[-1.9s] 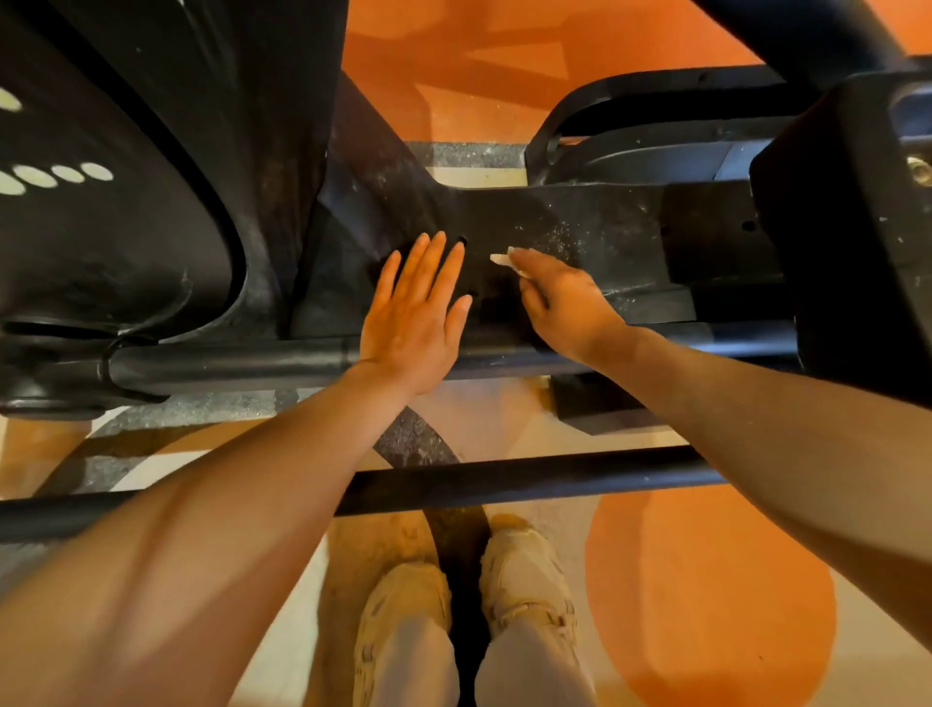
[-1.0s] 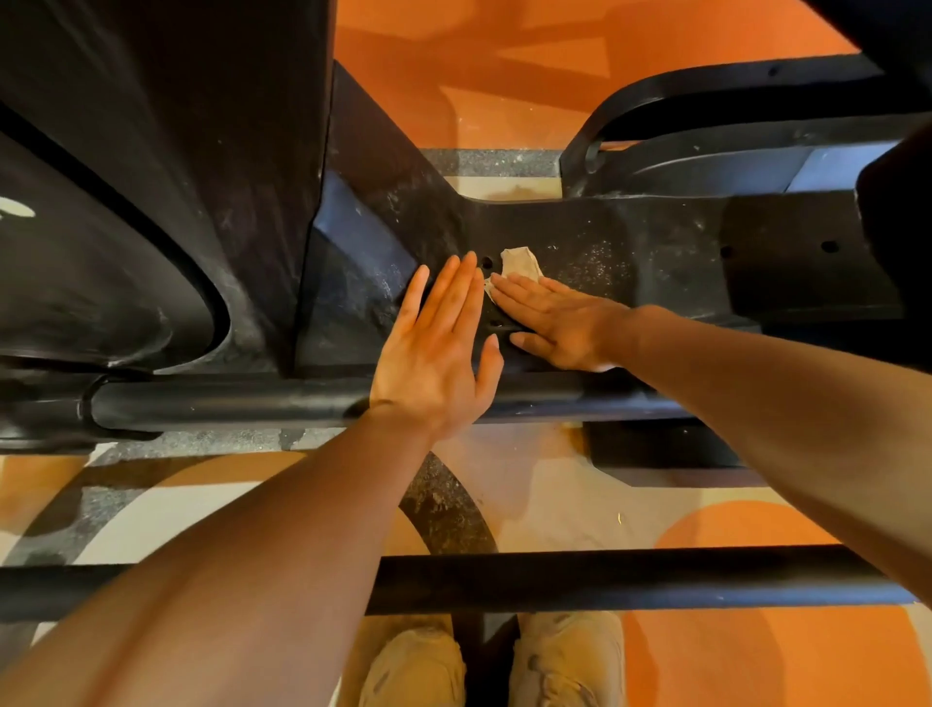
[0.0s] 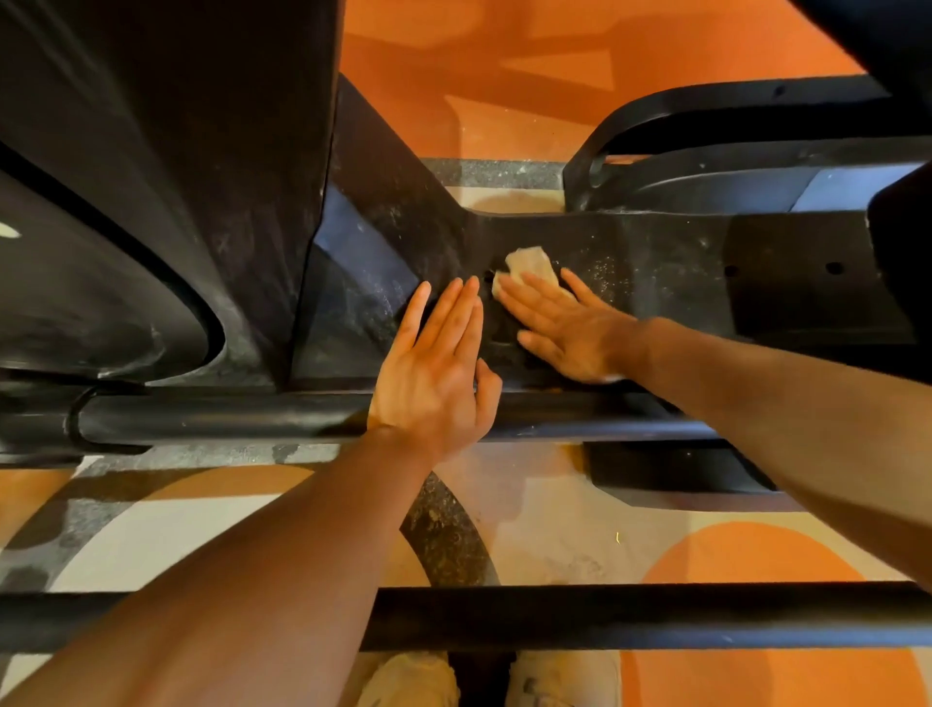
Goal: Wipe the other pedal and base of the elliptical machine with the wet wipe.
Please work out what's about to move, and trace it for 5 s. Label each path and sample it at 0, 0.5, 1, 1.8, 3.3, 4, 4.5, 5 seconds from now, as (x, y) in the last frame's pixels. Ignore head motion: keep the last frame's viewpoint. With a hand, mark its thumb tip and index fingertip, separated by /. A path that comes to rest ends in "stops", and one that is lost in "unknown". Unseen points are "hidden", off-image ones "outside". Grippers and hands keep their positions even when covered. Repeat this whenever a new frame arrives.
white wet wipe: (526, 271) (571, 220) (575, 263) (620, 227) (692, 227) (555, 245) (543, 296) (586, 274)
right hand: (519, 327)/(498, 280) (547, 264)/(539, 222) (563, 324)/(548, 271) (583, 275)/(590, 228) (624, 273)/(660, 220) (533, 299)/(525, 249) (541, 342)/(516, 300) (570, 325)/(559, 271)

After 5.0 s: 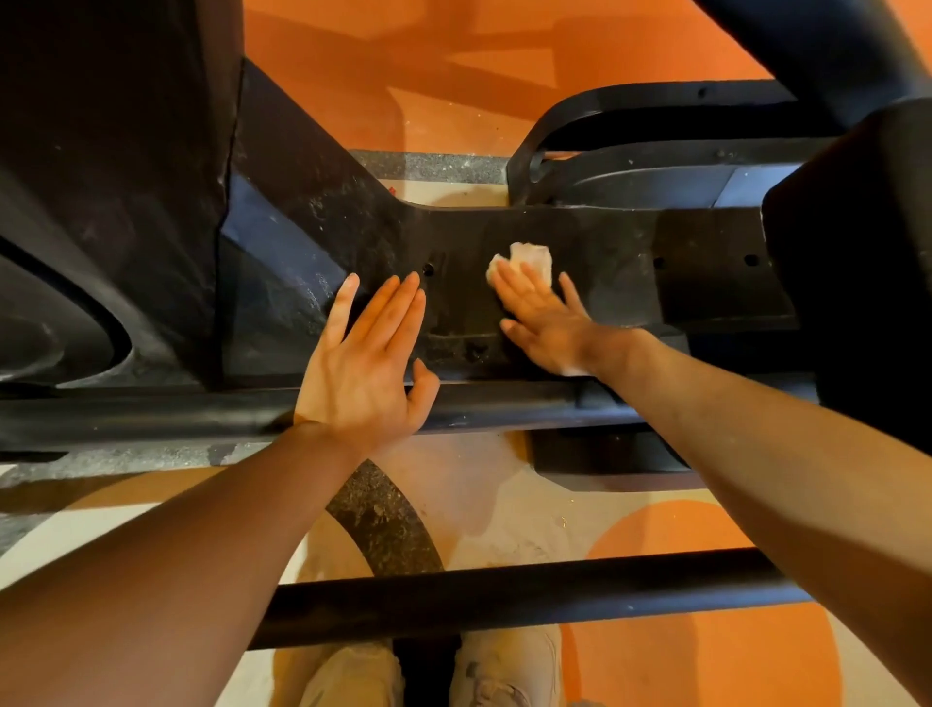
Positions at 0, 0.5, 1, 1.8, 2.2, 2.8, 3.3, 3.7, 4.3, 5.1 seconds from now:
white wet wipe: (523, 267) (500, 301) (535, 338) (820, 699) hidden outside outside outside outside outside
left hand: (420, 354)/(410, 291) (426, 355)/(413, 282) (417, 389)/(400, 313) outside/(639, 644) unknown
right hand: (508, 317)/(498, 264) (522, 332)/(479, 310) (574, 379)/(526, 347) outside/(776, 662) unknown

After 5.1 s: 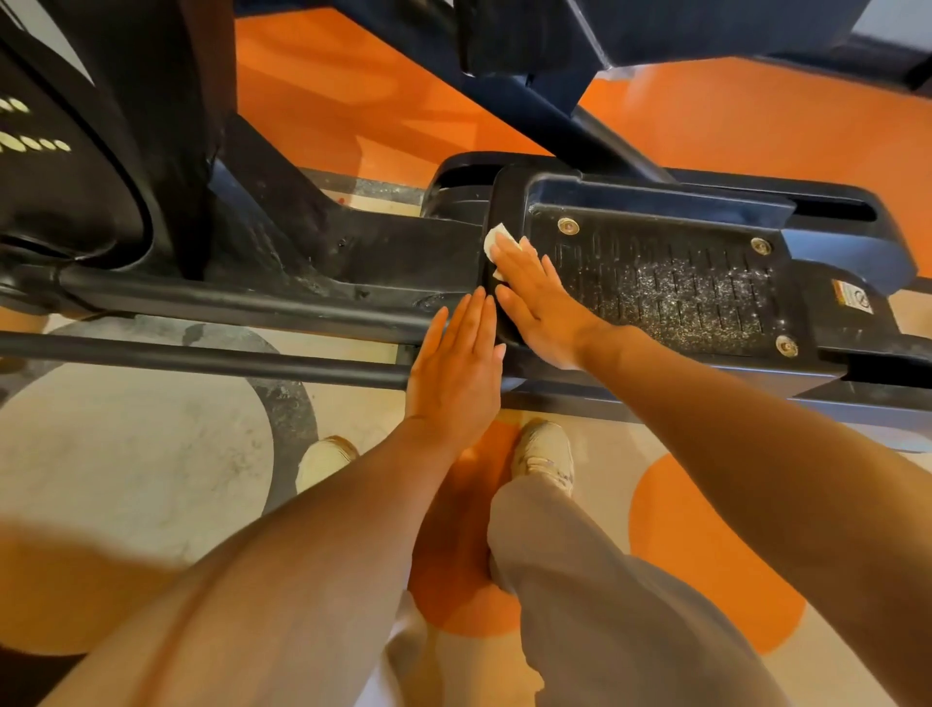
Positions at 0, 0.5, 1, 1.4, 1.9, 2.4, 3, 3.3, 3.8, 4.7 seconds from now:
white wet wipe: (499, 245) (498, 230) (499, 220) (502, 228) (506, 193) (525, 170) (595, 180) (634, 186) (702, 197) (763, 204)
left hand: (517, 348)/(490, 297) (504, 344)/(491, 291) (499, 341)/(490, 300) (512, 338)/(494, 299) (524, 320)/(505, 267) (523, 315)/(500, 277) (531, 300)/(507, 261) (537, 288)/(510, 236) (534, 296)/(510, 237) (530, 300)/(507, 247)
right hand: (500, 287)/(495, 240) (498, 265)/(484, 226) (503, 255)/(484, 221) (502, 263)/(486, 232) (500, 220)/(488, 190) (516, 187)/(505, 158) (581, 216)/(574, 173) (627, 212)/(613, 174) (688, 211)/(675, 207) (746, 222)/(744, 190)

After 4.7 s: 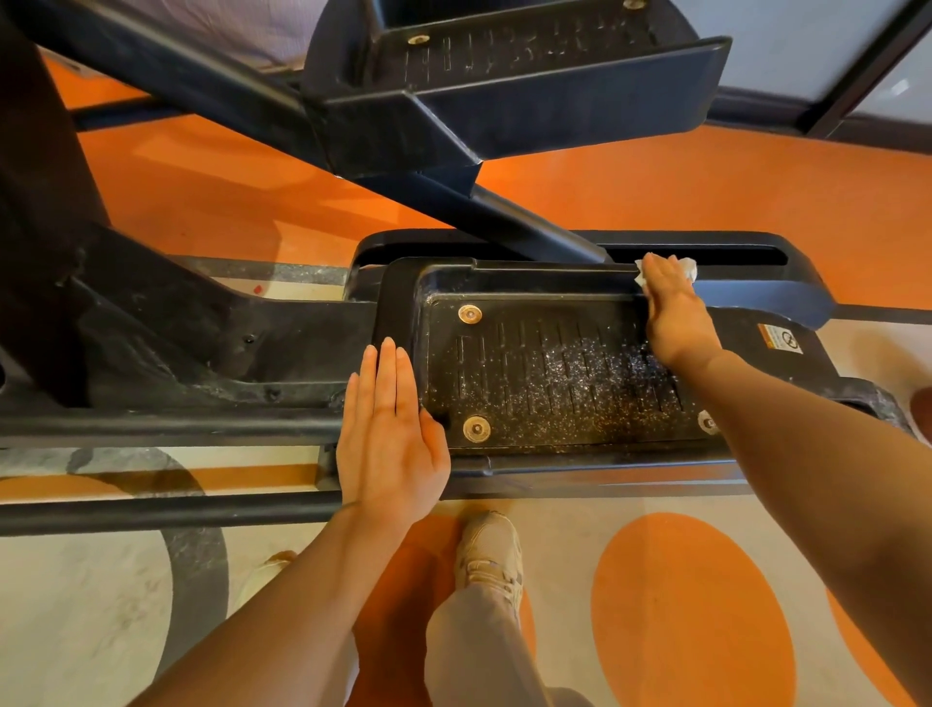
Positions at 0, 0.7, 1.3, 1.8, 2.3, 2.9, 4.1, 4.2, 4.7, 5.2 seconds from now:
white wet wipe: (664, 273) (672, 279) (666, 303) (658, 302) (633, 300) (585, 296) (445, 335) (439, 351) (434, 353) (455, 341)
right hand: (650, 292)/(644, 259) (663, 310)/(658, 269) (651, 318)/(647, 302) (628, 324)/(635, 301) (615, 332)/(610, 300) (572, 327)/(566, 291) (476, 387)/(432, 333) (487, 406)/(428, 359) (471, 402)/(424, 362) (471, 387)/(448, 344)

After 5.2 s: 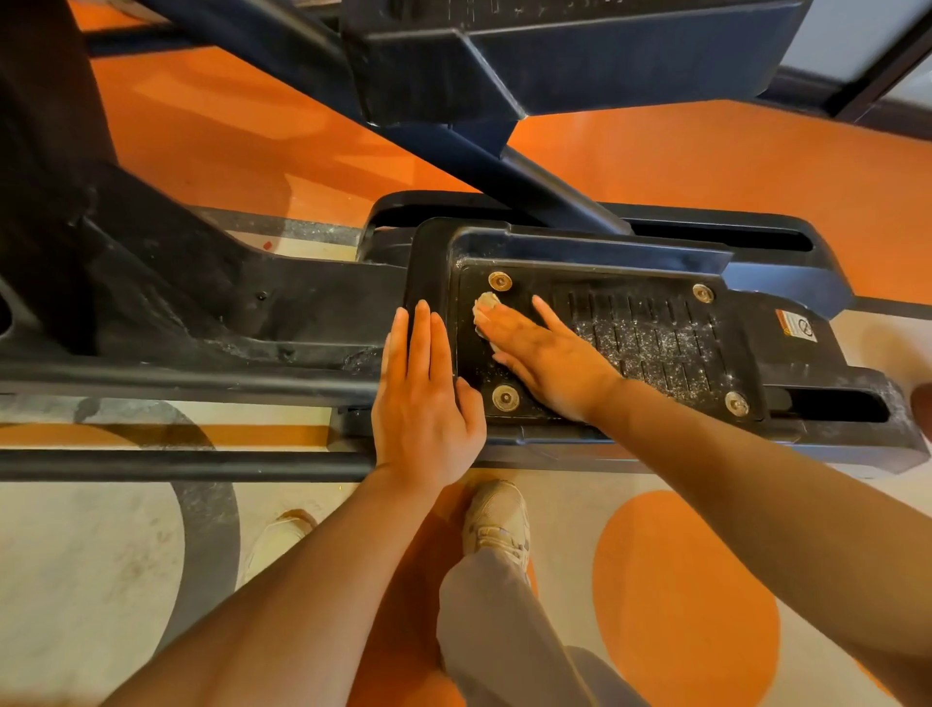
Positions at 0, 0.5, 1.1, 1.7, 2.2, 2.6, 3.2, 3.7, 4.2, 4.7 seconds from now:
white wet wipe: (486, 308) (500, 348) (513, 324) (524, 319) (532, 322) (529, 308) (560, 352) (577, 363) (590, 361) (564, 330)
right hand: (501, 356)/(479, 310) (563, 375)/(497, 348) (574, 363)/(509, 323) (553, 365)/(518, 316) (538, 345)/(537, 337) (544, 352)/(519, 299) (482, 331)/(512, 282) (498, 341)/(530, 295) (514, 337)/(548, 294) (522, 353)/(561, 308)

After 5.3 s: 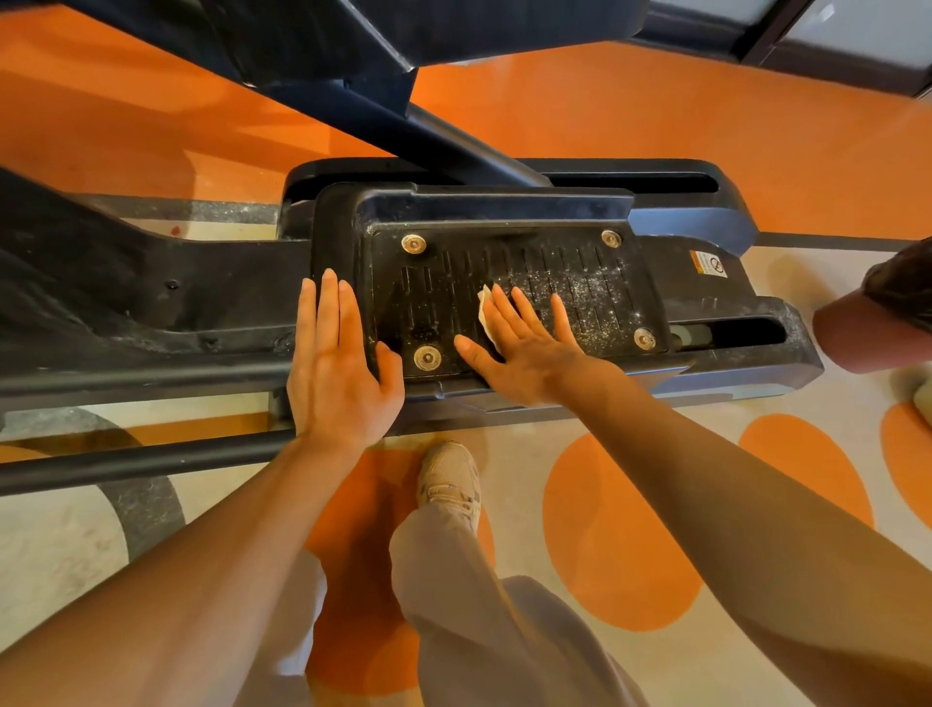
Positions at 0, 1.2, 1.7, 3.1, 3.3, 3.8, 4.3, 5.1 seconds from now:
white wet wipe: (494, 316) (508, 309) hidden (516, 317) (521, 325) (523, 318) (548, 310) (600, 315)
right hand: (460, 344)/(482, 293) (469, 306)/(480, 262) (470, 267)/(487, 226) (485, 271)/(514, 232) (488, 282)/(515, 239) (494, 274)/(513, 233) (537, 296)/(528, 268) (581, 334)/(575, 291)

